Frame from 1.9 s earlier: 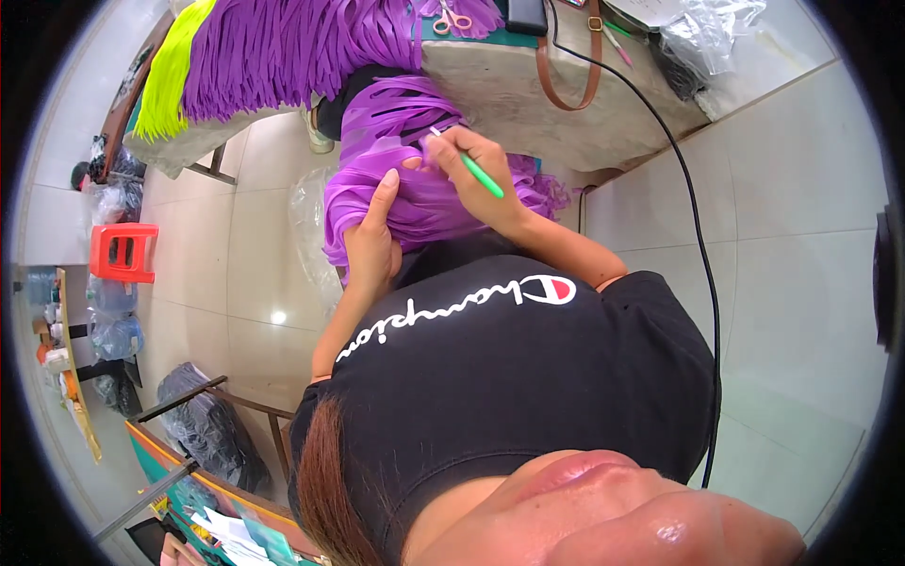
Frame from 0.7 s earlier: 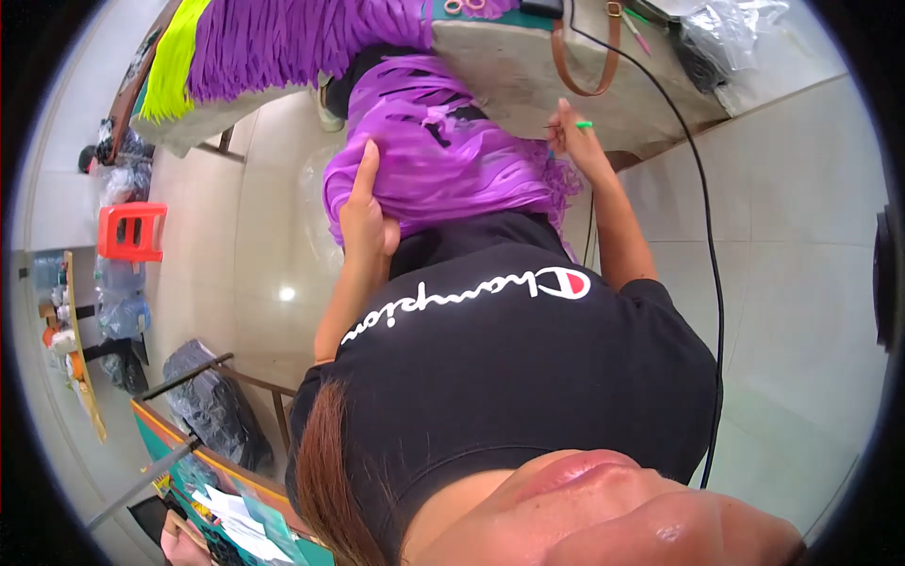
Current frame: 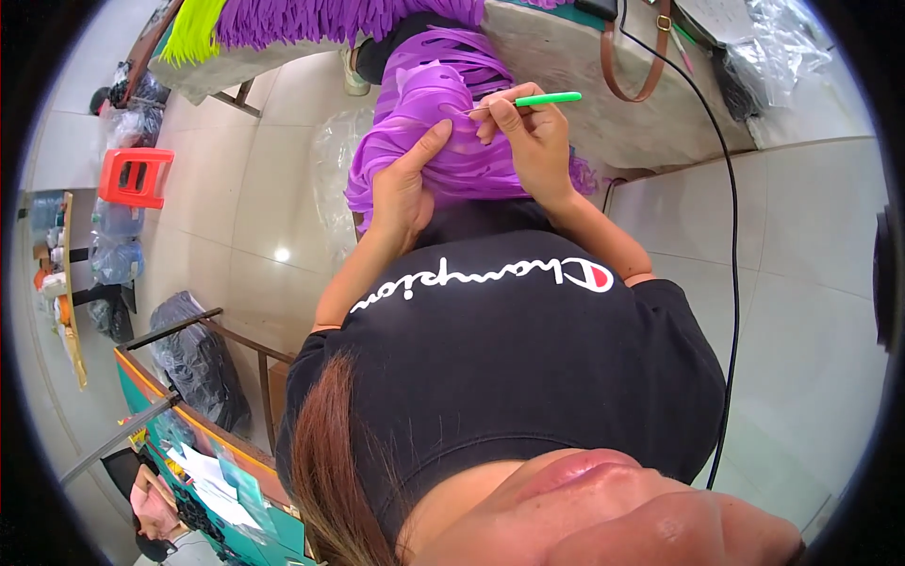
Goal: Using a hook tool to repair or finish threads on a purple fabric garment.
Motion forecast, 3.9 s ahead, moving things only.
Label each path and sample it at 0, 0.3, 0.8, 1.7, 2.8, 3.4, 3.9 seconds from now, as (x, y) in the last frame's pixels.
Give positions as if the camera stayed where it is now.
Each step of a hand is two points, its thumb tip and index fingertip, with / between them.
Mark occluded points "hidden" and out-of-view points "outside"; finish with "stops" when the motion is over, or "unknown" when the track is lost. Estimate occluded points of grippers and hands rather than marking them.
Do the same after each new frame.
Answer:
purple slitted fabric garment: (438, 139) (440, 138) (449, 137) (455, 134) (473, 144) (460, 154) (469, 155)
green-handled hook tool: (537, 100) (533, 112) (553, 103) (593, 111) (592, 135) (549, 148) (574, 142)
left hand: (442, 125)/(445, 107) (446, 126)/(442, 106) (439, 119)/(439, 104) (429, 117)/(445, 98) (410, 113)/(421, 102) (407, 136)/(427, 111) (417, 144)/(441, 110)
right hand: (497, 101)/(491, 105) (489, 104)/(489, 104) (502, 91)/(491, 91) (586, 90)/(586, 90) (578, 121)/(575, 122) (527, 137)/(530, 133) (547, 124)/(553, 123)

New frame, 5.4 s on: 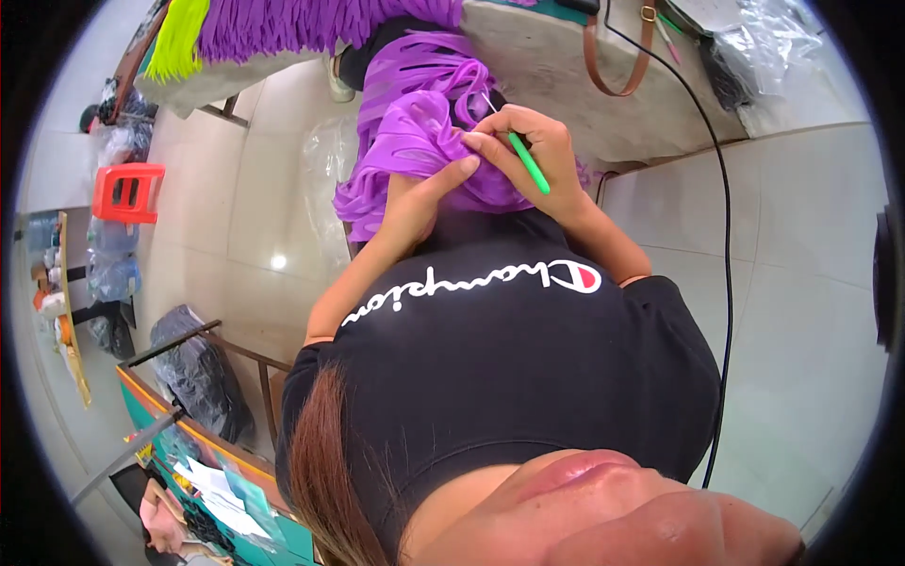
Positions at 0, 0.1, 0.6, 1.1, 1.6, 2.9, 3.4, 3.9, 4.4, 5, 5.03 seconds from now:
green-handled hook tool: (523, 156) (527, 148) (549, 138) (558, 130) (552, 146) (534, 160) (524, 150) (529, 160) (532, 151) (514, 166) (515, 166)
left hand: (467, 162)/(450, 121) (464, 156)/(449, 118) (442, 148)/(458, 125) (470, 161)/(458, 124) (461, 151)/(451, 125) (454, 149)/(445, 126) (456, 149)/(447, 130) (462, 151)/(455, 127) (467, 149)/(460, 127) stops
right hand: (479, 131)/(483, 129) (481, 132)/(478, 127) (505, 131)/(500, 118) (525, 107)/(516, 88) (505, 142)/(503, 138) (484, 148)/(487, 142) (484, 140)/(487, 134) (484, 137)/(494, 134) (495, 135)/(502, 132) (484, 137)/(489, 132) (484, 135)/(489, 131)

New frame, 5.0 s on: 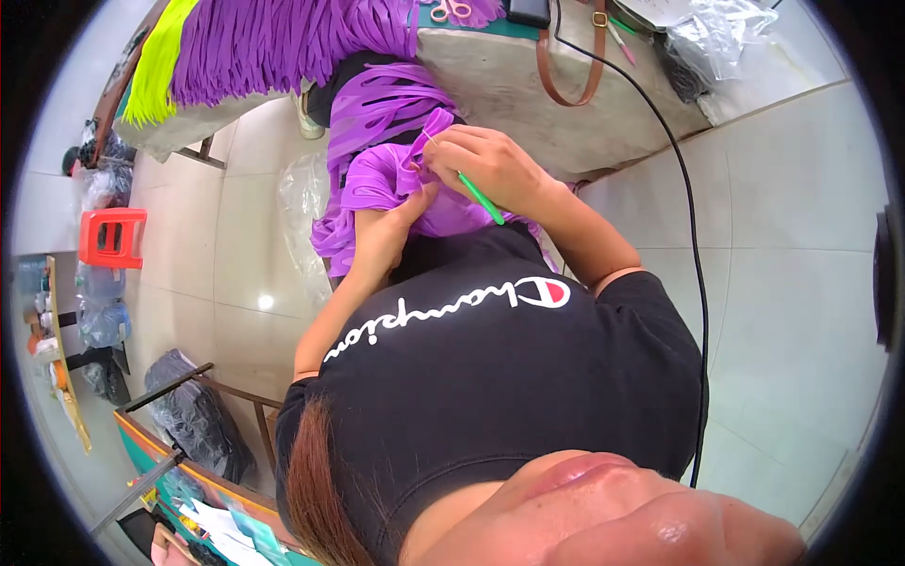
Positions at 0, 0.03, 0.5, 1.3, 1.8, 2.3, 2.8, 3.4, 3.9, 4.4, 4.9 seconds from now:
purple slitted fabric garment: (399, 173) (399, 173) (426, 173) (436, 189) (377, 182) (400, 209) (400, 211) (406, 213) (389, 188) (389, 187) (377, 177)
green-handled hook tool: (475, 192) (476, 193) (562, 161) (431, 4) (495, 16) (505, 158) (506, 165) (497, 179) (521, 109) (515, 156) (606, 83)
pink-handled scissors: (448, 7) (448, 7) (448, 7) outside (460, 26) (421, 164) (422, 166) (420, 177) (447, 109) (462, 173) (587, 85)
left hand: (432, 187)/(424, 162) (432, 186)/(424, 162) (396, 170)/(396, 156) (423, 191)/(429, 179) (336, 150)/(341, 132) (410, 159)/(422, 148) (414, 156)/(422, 149) (422, 160)/(429, 149) (388, 136)/(394, 134) (363, 132)/(365, 126) (322, 118)/(324, 106)
right hand: (445, 167)/(448, 162) (444, 166)/(448, 161) (528, 159)/(504, 142) (446, 9)/(451, 3) (472, 20)/(472, 3) (484, 125)/(443, 105) (484, 127)/(442, 112) (469, 142)/(434, 125) (443, 136)/(443, 101) (429, 201)/(442, 159) (594, 87)/(595, 76)

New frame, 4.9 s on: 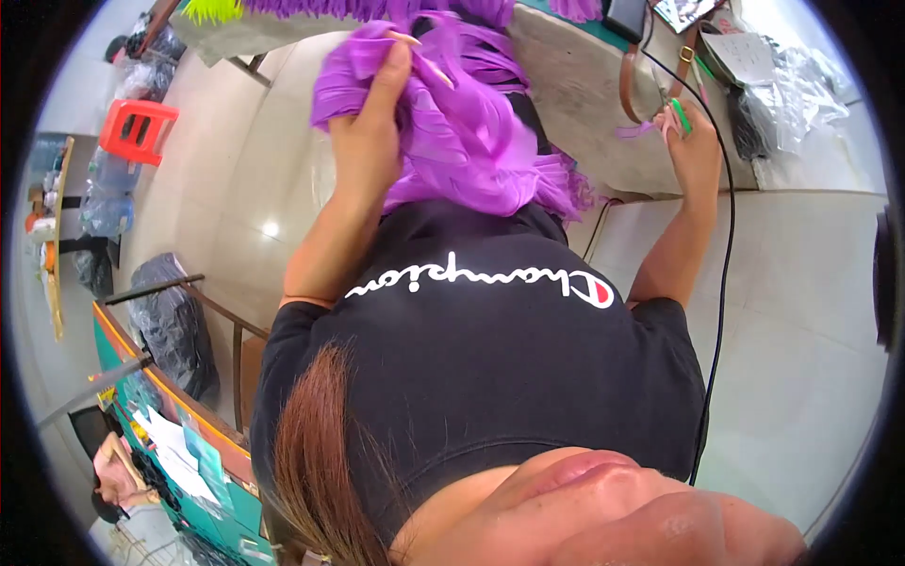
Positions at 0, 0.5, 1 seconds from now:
purple slitted fabric garment: (445, 127) (474, 127) (460, 123)
green-handled hook tool: (679, 115) (561, 2) outside
pink-handled scissors: (667, 110) (542, 10) outside
left hand: (408, 52)/(412, 41) (447, 125)/(460, 100) (355, 147)/(414, 96)
right hand: (667, 114)/(671, 104) (549, 5)/(560, 15) outside

